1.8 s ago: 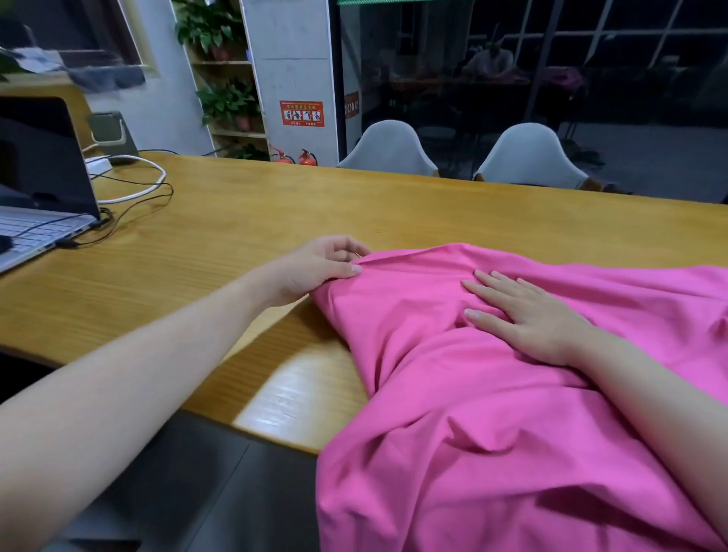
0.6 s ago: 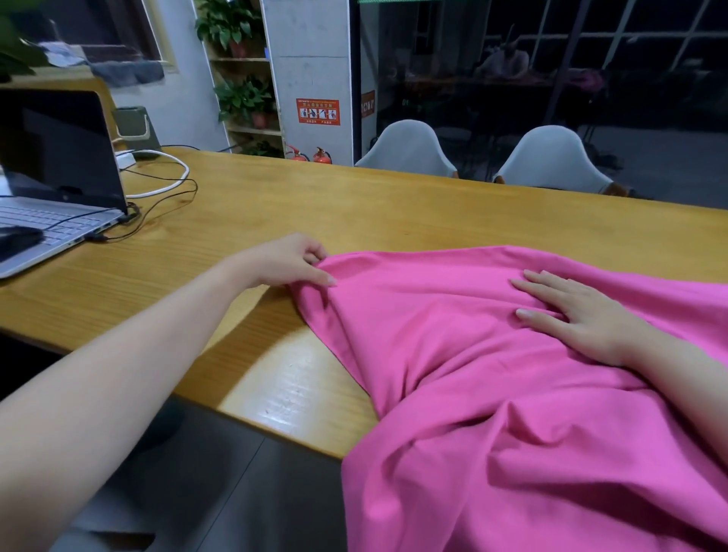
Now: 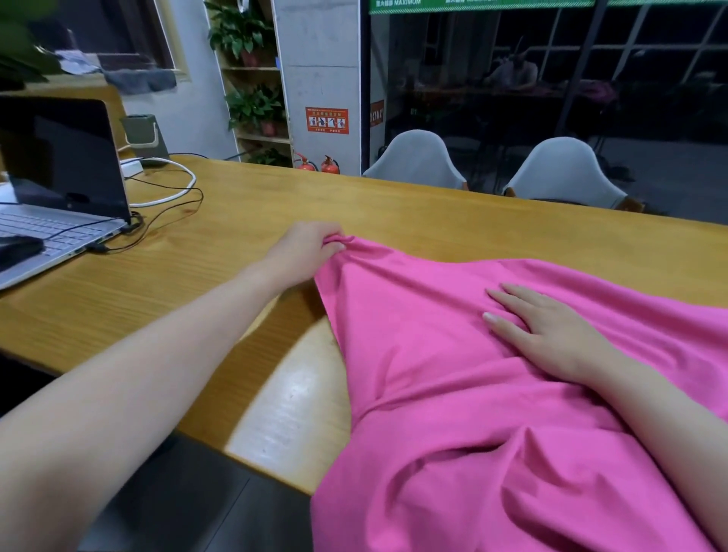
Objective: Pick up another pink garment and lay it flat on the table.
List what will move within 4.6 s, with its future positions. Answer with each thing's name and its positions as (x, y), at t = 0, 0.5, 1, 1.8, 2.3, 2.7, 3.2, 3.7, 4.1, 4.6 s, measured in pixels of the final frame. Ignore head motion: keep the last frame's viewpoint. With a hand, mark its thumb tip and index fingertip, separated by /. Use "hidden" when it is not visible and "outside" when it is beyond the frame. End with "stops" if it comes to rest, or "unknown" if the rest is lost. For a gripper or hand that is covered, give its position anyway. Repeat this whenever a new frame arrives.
pink garment with straps: (512, 415) (488, 408) (477, 412) (544, 484) (583, 495) (615, 499) (593, 494) outside outside (549, 439)
left hand: (342, 243)/(339, 251) (354, 278)/(327, 254) (328, 283)/(329, 265) (313, 369)/(307, 326) (262, 377)/(235, 373) (276, 413)/(263, 370) (264, 374)/(267, 325) (424, 450)/(394, 355) (419, 404)/(371, 351) (454, 293)/(422, 260)
right hand: (494, 319)/(488, 290) (471, 334)/(455, 316) (469, 332)/(450, 302) (453, 409)/(425, 354) (552, 412)/(518, 365) (630, 446)/(549, 369) (617, 436)/(560, 372) outside outside (702, 350)/(712, 315)

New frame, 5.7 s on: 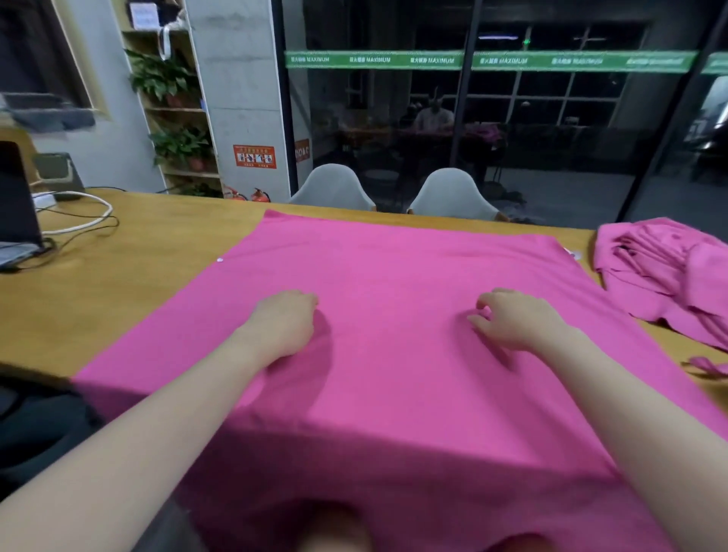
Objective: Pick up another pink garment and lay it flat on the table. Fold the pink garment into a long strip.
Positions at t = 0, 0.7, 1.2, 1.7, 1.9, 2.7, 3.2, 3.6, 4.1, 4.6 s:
pink garment with straps: (392, 376) (400, 397) (404, 325) (402, 316) (399, 321) (392, 372) (401, 332) (401, 305) (400, 301) (396, 330)
left hand: (299, 310)/(305, 307) (314, 330)/(318, 307) (346, 266)/(344, 256) (348, 254)/(345, 263) (350, 280)/(345, 271) (320, 362)/(309, 325) (346, 303)/(335, 279) (358, 279)/(349, 260) (360, 281)/(350, 272) (309, 355)/(299, 322)
right hand: (469, 314)/(481, 313) (471, 346)/(486, 321) (458, 281)/(469, 268) (465, 265)/(469, 271) (455, 276)/(465, 265) (467, 377)/(485, 344) (459, 312)/(472, 292) (458, 284)/(471, 271) (456, 283)/(470, 270) (464, 367)/(479, 338)

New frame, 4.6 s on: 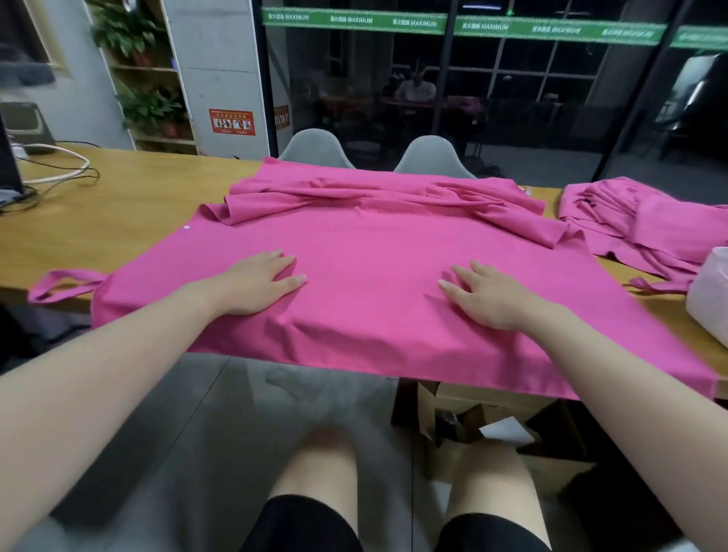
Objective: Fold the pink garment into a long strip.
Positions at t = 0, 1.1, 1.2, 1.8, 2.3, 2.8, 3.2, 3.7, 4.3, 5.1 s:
pink garment with straps: (381, 256) (384, 224) (383, 222) (388, 219) (390, 221) (388, 243) (398, 224) (392, 227) (391, 253) (395, 239)
left hand: (303, 278)/(292, 254) (325, 231)/(317, 220) (324, 228)/(322, 222) (318, 267)/(328, 266) (313, 258)/(309, 276) (305, 282)/(284, 299) (324, 222)/(314, 237) (317, 242)/(310, 252) (305, 277)/(291, 295) (321, 241)/(313, 253)
right hand: (441, 283)/(454, 265) (436, 239)/(442, 229) (435, 249)/(439, 239) (451, 277)/(449, 274) (464, 270)/(465, 276) (474, 301)/(490, 319) (471, 230)/(477, 237) (460, 252)/(465, 262) (478, 298)/(489, 307) (463, 249)/(480, 260)

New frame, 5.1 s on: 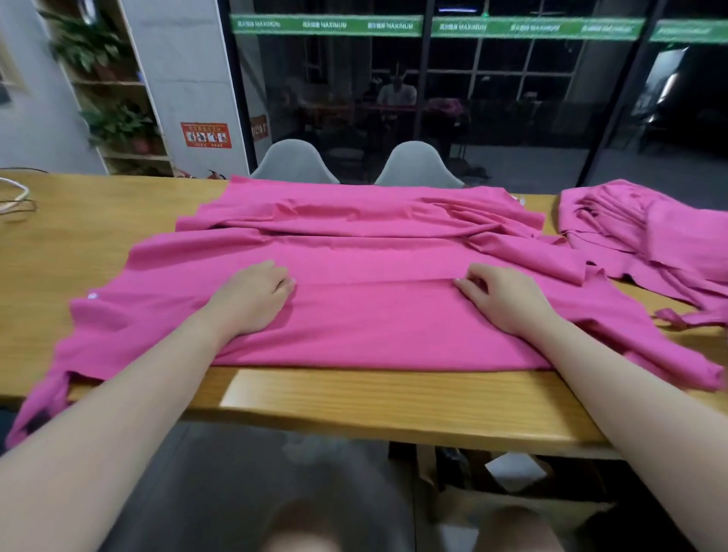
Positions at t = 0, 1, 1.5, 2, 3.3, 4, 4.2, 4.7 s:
pink garment with straps: (375, 273) (367, 320) (367, 276) (364, 287) (369, 294) (362, 341) (365, 342) (369, 323)
left hand: (288, 279)/(279, 295) (252, 311)/(248, 319) (276, 274)/(266, 287) (274, 281)/(266, 295) (280, 276)/(275, 287) (259, 314)/(250, 330) (250, 317)/(250, 315) (253, 263)/(252, 261)
right hand: (457, 282)/(476, 293) (475, 330)/(499, 352) (452, 285)/(473, 298) (454, 291)/(475, 306) (454, 282)/(473, 297) (472, 329)/(495, 349) (468, 342)/(485, 348) (471, 276)/(489, 284)

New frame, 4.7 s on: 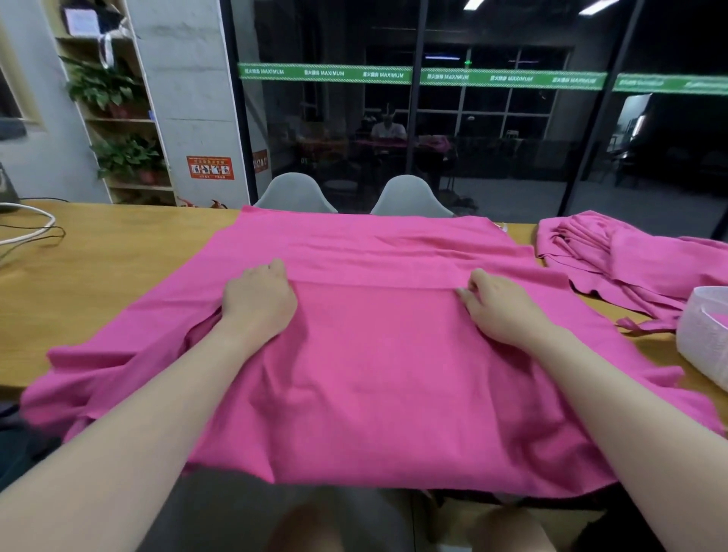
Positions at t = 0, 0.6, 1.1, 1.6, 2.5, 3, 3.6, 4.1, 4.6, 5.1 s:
pink garment with straps: (375, 330) (370, 332) (369, 362) (379, 345) (376, 342) (368, 369) (369, 341) (368, 347) (368, 369) (369, 356)
left hand: (276, 280)/(274, 278) (290, 293)/(287, 302) (274, 332)/(268, 344) (284, 278)/(276, 290) (290, 297)/(284, 310) (276, 316)/(263, 330) (295, 285)/(284, 295) (290, 296)/(282, 308) (280, 321)/(268, 334) (286, 270)/(278, 279)
right hand: (461, 289)/(476, 296) (448, 304)/(463, 308) (463, 345)/(481, 351) (469, 296)/(486, 301) (457, 309)/(474, 320) (464, 338)/(485, 348) (449, 295)/(465, 304) (453, 303)/(466, 313) (464, 331)/(478, 338) (450, 277)/(464, 285)

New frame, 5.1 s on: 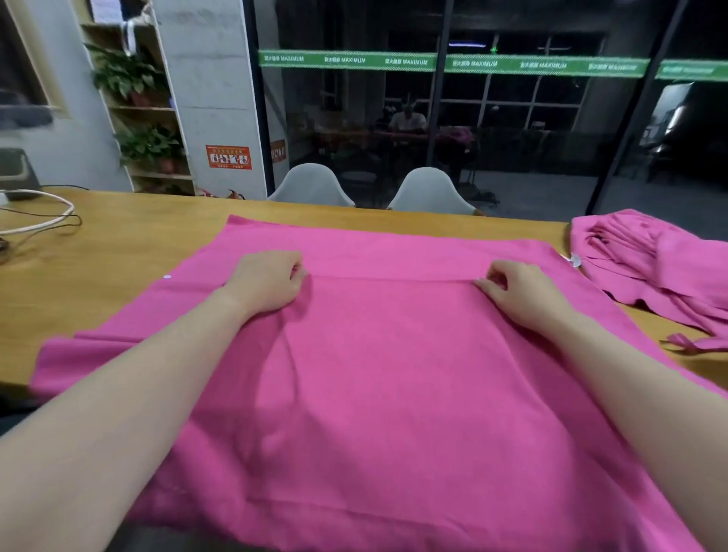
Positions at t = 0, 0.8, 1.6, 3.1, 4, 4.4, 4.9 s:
pink garment with straps: (387, 364) (386, 380) (383, 393) (386, 421) (381, 415) (386, 425) (374, 397)
left hand: (300, 268)/(292, 278) (288, 313)/(275, 326) (290, 272)/(280, 285) (280, 262)/(268, 276) (285, 303)/(275, 312) (269, 299)/(260, 311) (284, 273)/(275, 285)
right hand: (478, 282)/(493, 291) (481, 330)/(498, 339) (479, 294)/(498, 303) (489, 286)/(511, 299) (472, 317)/(490, 325) (479, 320)/(502, 332) (456, 287)/(474, 296)

